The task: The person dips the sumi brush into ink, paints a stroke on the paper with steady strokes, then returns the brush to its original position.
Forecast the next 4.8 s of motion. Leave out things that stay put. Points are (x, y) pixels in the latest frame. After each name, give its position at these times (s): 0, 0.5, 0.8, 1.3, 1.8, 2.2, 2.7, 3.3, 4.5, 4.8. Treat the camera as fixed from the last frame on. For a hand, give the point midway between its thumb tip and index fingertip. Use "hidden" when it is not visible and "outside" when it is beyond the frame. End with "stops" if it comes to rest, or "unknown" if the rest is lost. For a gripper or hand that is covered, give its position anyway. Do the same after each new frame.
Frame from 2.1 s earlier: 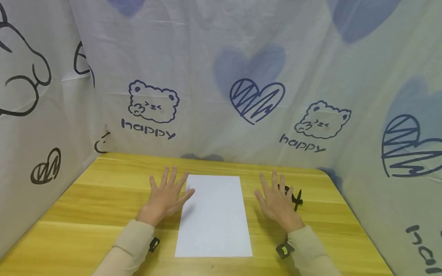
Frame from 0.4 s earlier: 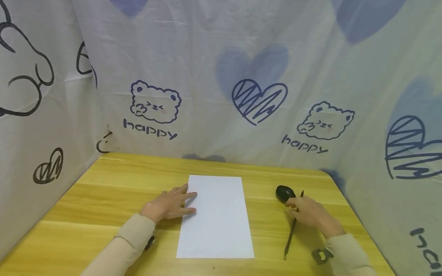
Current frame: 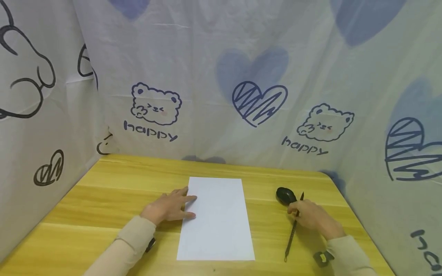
dark sumi ink brush: (295, 225) (294, 225) (293, 224) (292, 223) (288, 203) (295, 181) (299, 166) (307, 167) stops
right hand: (286, 213) (290, 214) (288, 213) (286, 212) (285, 197) (286, 180) (289, 171) (295, 170) (299, 172) (298, 173)

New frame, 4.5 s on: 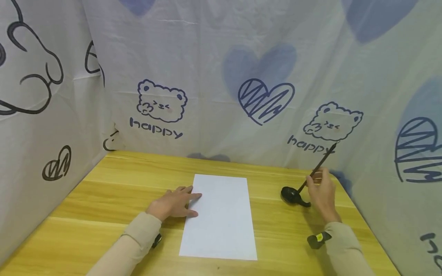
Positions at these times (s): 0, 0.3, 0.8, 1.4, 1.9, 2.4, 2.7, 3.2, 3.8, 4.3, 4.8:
dark sumi ink brush: (317, 169) (314, 170) (317, 169) (317, 168) (315, 169) (315, 167) (309, 165) (283, 167) (268, 168) (257, 167) (244, 170)
right hand: (305, 172) (303, 172) (305, 171) (307, 170) (306, 170) (305, 169) (298, 167) (275, 166) (261, 168) (250, 168) (238, 170)

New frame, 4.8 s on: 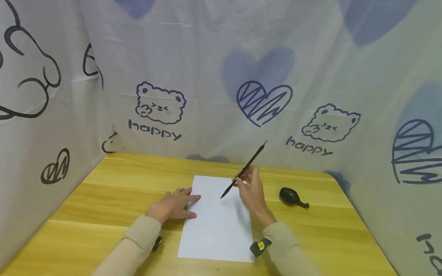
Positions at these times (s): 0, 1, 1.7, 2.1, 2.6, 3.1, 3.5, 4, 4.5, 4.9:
dark sumi ink brush: (242, 172) (233, 176) (227, 177) (226, 178) (225, 179) (226, 180) (229, 179) (235, 178) (239, 177) (243, 177)
right hand: (237, 172) (228, 176) (222, 177) (221, 178) (220, 180) (221, 182) (224, 180) (229, 179) (234, 178) (238, 178)

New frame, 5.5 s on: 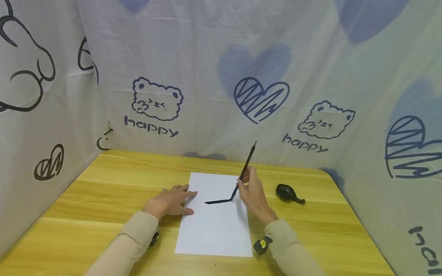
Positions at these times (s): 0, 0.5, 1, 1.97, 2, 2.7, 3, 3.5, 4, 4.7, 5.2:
dark sumi ink brush: (243, 172) (244, 172) (242, 172) (268, 161) (271, 160) (300, 172) (296, 190) (289, 206) (289, 215) (290, 218) (290, 219)
right hand: (237, 174) (238, 173) (237, 173) (260, 163) (262, 163) (291, 175) (289, 188) (286, 198) (283, 203) (285, 209) (285, 210)

